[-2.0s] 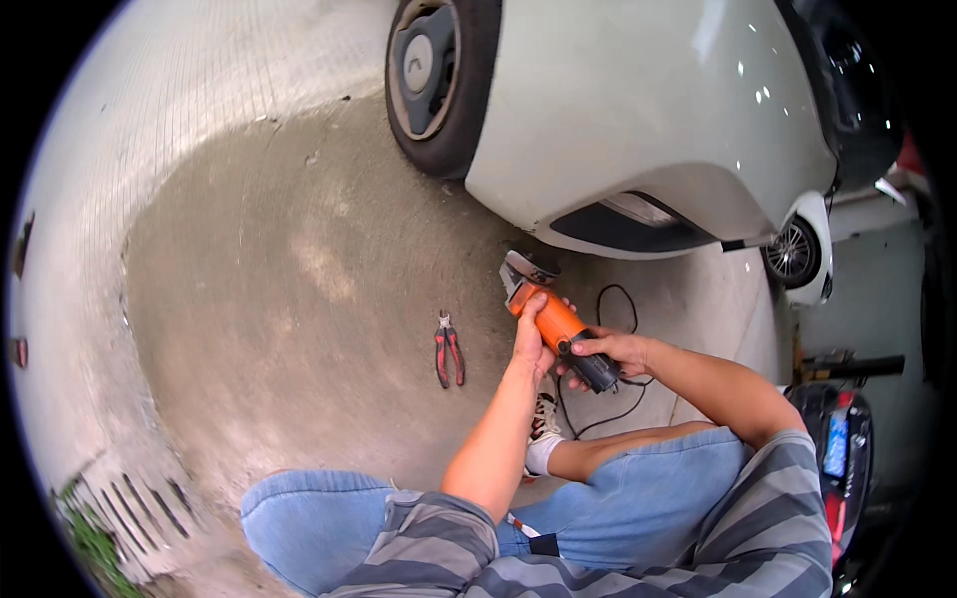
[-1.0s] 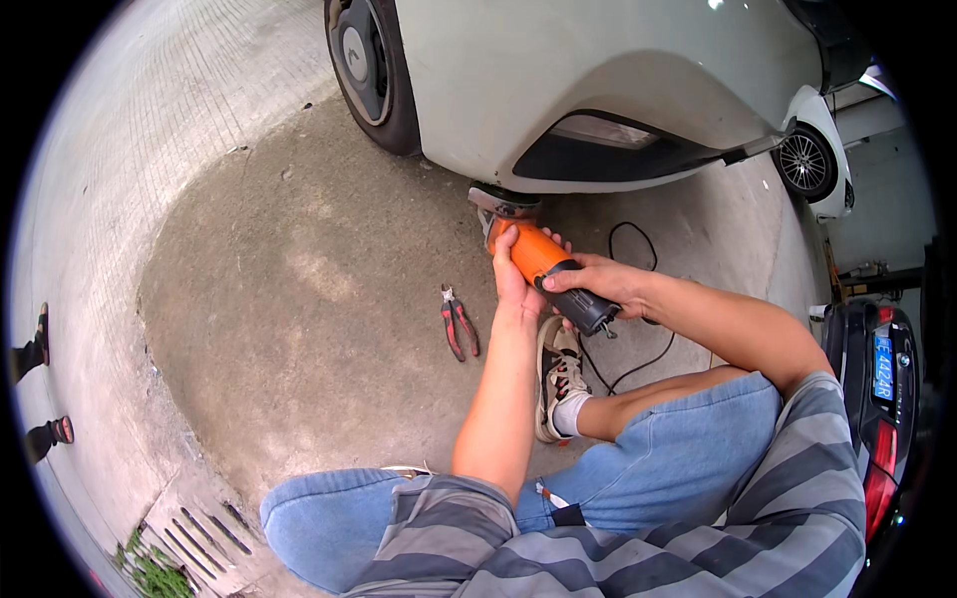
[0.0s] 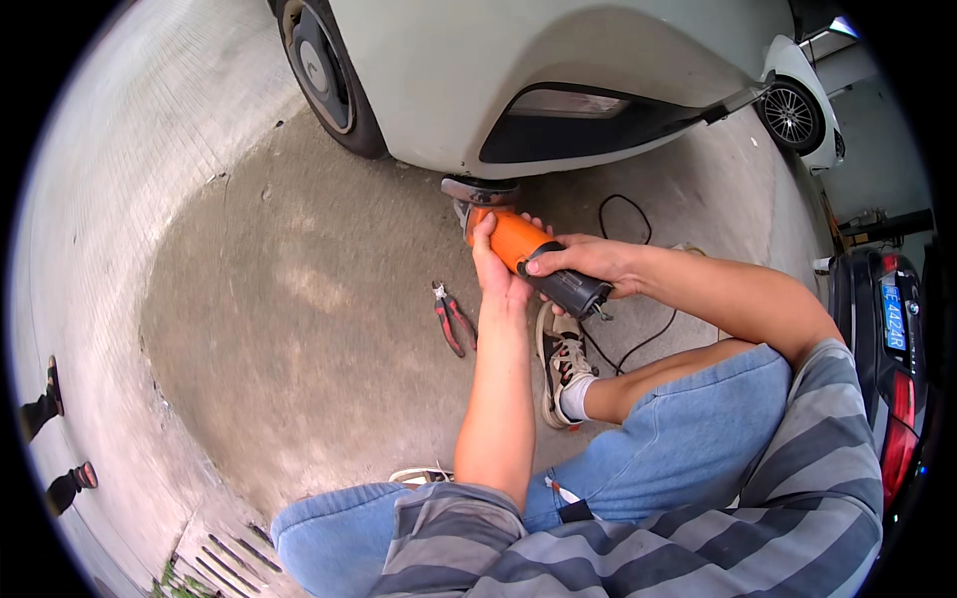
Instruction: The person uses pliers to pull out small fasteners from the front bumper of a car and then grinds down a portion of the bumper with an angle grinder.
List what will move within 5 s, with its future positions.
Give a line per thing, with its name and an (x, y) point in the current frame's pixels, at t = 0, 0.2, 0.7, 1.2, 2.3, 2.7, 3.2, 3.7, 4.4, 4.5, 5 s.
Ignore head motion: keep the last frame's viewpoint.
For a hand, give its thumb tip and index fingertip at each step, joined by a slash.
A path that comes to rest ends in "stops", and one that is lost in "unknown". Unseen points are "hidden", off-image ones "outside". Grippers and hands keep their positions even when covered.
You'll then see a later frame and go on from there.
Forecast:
orange and black angle grinder: (523, 247) (531, 241) (539, 237) (408, 304) (379, 325) (379, 336) (387, 320) (399, 315) (412, 323) (414, 330) (332, 347)
left hand: (489, 216)/(516, 211) (497, 212)/(523, 208) (505, 209)/(527, 203) (390, 279)/(417, 271) (369, 318)/(385, 307) (363, 320)/(382, 312) (368, 301)/(390, 292) (377, 295)/(401, 286) (393, 296)/(422, 289) (391, 298)/(421, 292) (316, 318)/(347, 309)
right hand: (530, 266)/(531, 270) (541, 262)/(540, 267) (551, 257)/(548, 259) (404, 326)/(423, 322) (401, 379)/(409, 344) (397, 385)/(402, 350) (403, 376)/(412, 330) (416, 376)/(425, 327) (422, 393)/(438, 344) (417, 399)/(440, 346) (329, 415)/(353, 371)

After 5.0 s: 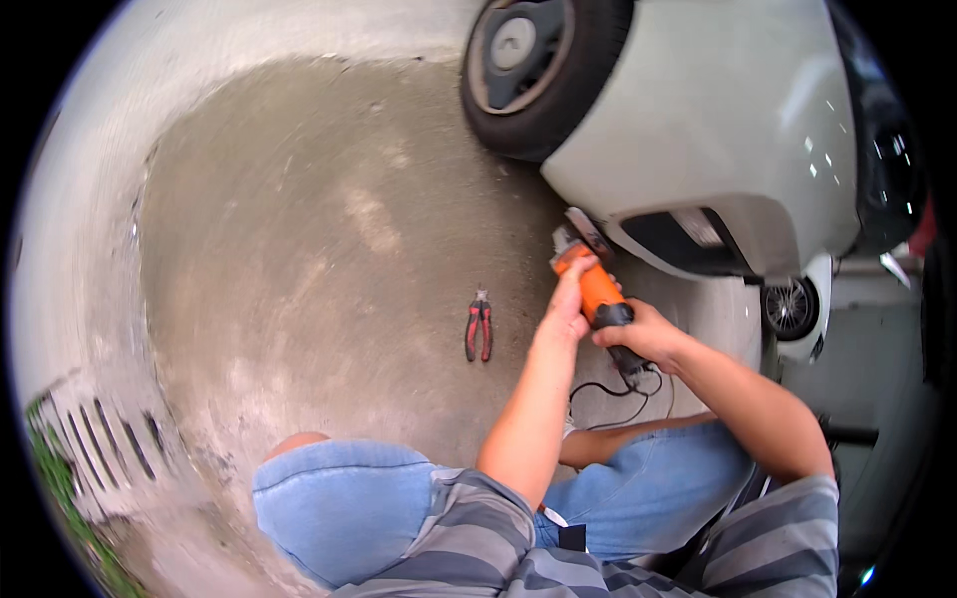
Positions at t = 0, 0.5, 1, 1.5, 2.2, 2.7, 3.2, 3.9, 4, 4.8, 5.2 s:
orange and black angle grinder: (598, 289) (479, 300) (471, 295) (476, 297) (479, 299) (477, 297) (481, 296) (480, 299) (483, 300) (507, 303) (518, 312)
left hand: (592, 257)/(600, 268) (481, 273)/(500, 277) (474, 269)/(493, 276) (477, 270)/(497, 275) (483, 271)/(499, 277) (478, 269)/(494, 278) (484, 269)/(502, 274) (484, 271)/(501, 278) (486, 273)/(503, 279) (508, 277)/(522, 281) (519, 283)/(532, 291)
right hand: (597, 342)/(607, 318) (464, 347)/(487, 329) (454, 337)/(477, 322) (460, 338)/(482, 324) (462, 337)/(483, 325) (462, 335)/(481, 324) (463, 334)/(482, 323) (462, 337)/(483, 325) (466, 339)/(487, 326) (498, 350)/(517, 330) (508, 357)/(525, 340)

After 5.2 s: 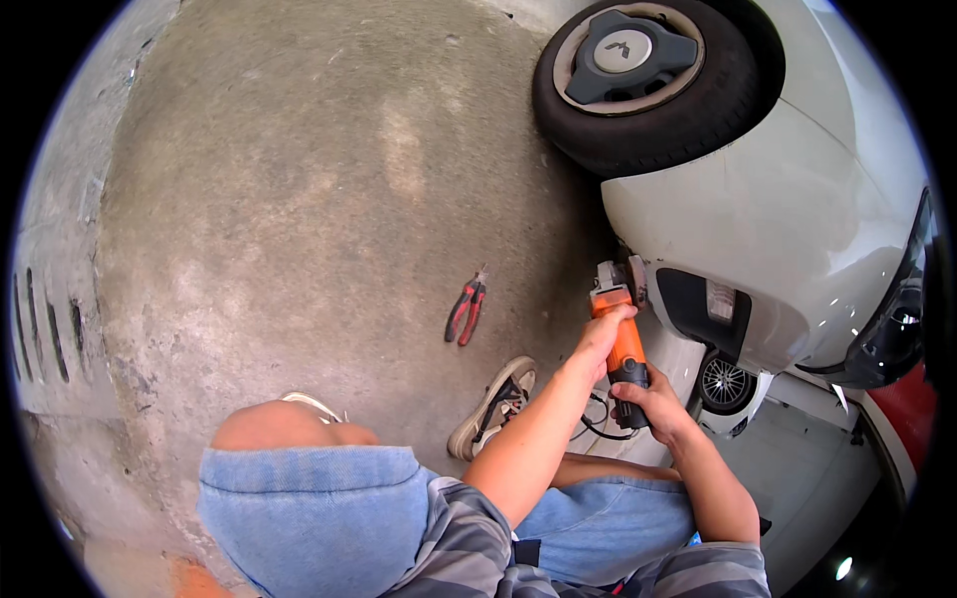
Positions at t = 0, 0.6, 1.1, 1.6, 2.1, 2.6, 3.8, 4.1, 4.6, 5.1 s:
orange and black angle grinder: (622, 338) (651, 360) (645, 363) (654, 368) (653, 362) (653, 360) (651, 358) (652, 361) (654, 364) (660, 365)
left hand: (630, 307)/(628, 316) (664, 343)/(652, 343) (657, 348)/(647, 347) (666, 350)/(655, 350) (666, 344)/(656, 344) (666, 342)/(656, 341) (664, 338)/(653, 340) (666, 343)/(654, 344) stops
right hand: (615, 388)/(621, 370) (641, 409)/(646, 383) (634, 408)/(641, 386) (641, 409)/(646, 390) (643, 404)/(648, 383) (642, 403)/(647, 383) (638, 399)/(644, 380) (639, 404)/(645, 382) (644, 406)/(649, 385) (651, 412)/(652, 389)

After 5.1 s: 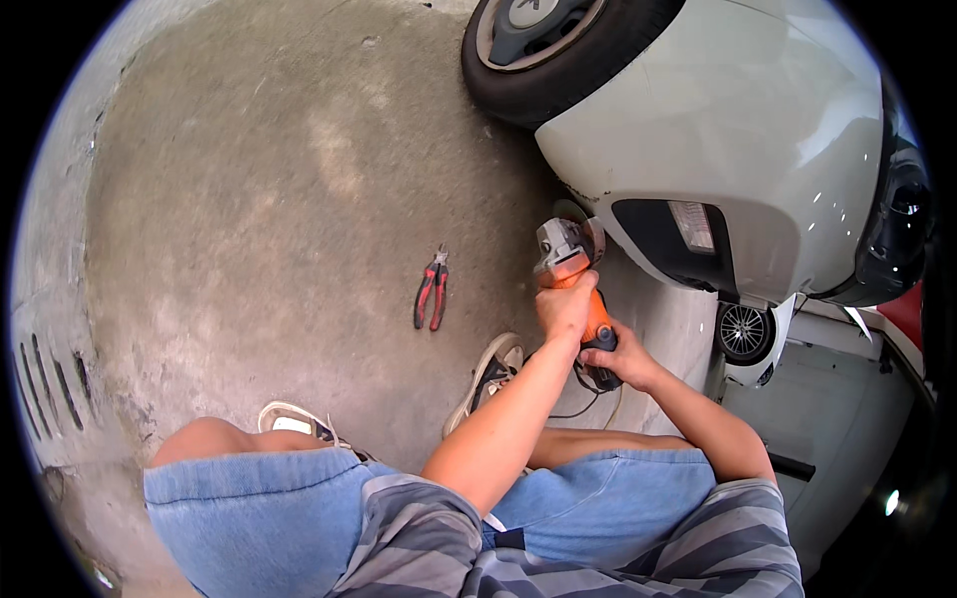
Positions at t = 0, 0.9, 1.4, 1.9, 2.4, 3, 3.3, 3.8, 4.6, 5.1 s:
orange and black angle grinder: (585, 298) (580, 294) (581, 294) (569, 296) (529, 267) (539, 255) (544, 259) (539, 259) (538, 254) (523, 258)
left hand: (590, 275)/(577, 282) (588, 271)/(577, 277) (590, 271)/(577, 275) (577, 272)/(567, 276) (537, 243)/(534, 251) (546, 233)/(543, 239) (551, 238)/(549, 243) (546, 234)/(546, 242) (546, 228)/(549, 238) (532, 233)/(533, 241)
right hand: (580, 357)/(584, 330) (574, 351)/(580, 322) (577, 352)/(583, 324) (566, 353)/(573, 324) (520, 318)/(533, 296) (527, 304)/(547, 282) (530, 310)/(552, 288) (527, 309)/(548, 287) (527, 307)/(551, 286) (512, 309)/(537, 289)

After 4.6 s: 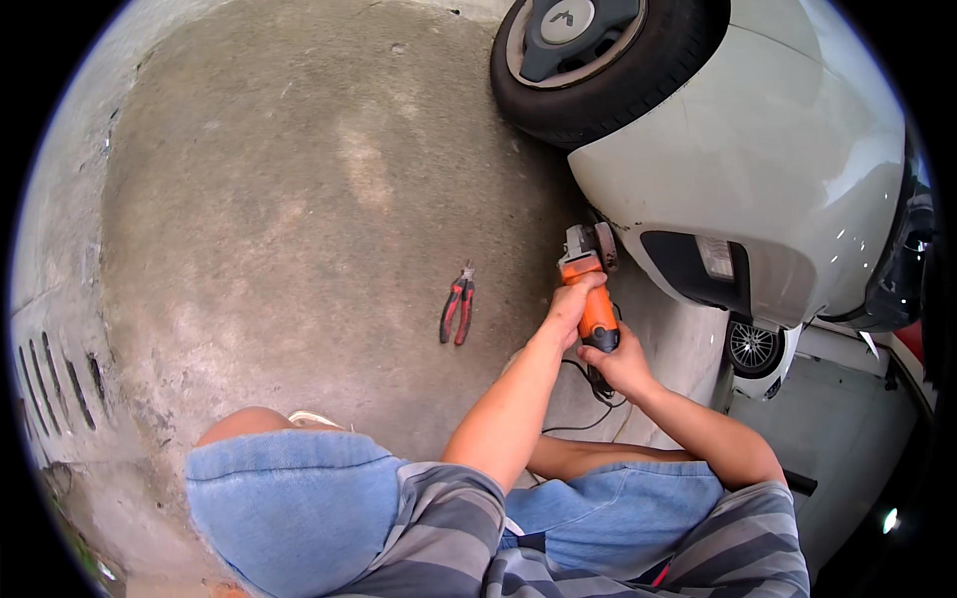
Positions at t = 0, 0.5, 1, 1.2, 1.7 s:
orange and black angle grinder: (592, 299) (577, 301) (650, 299) (637, 318) (688, 317)
left hand: (602, 276)/(601, 282) (588, 279)/(585, 282) (658, 272)/(651, 275) (645, 297)/(637, 297) (689, 302)/(683, 306)
right hand: (581, 351)/(601, 329) (566, 351)/(587, 330) (651, 343)/(652, 318) (647, 347)/(626, 340) (697, 335)/(684, 336)

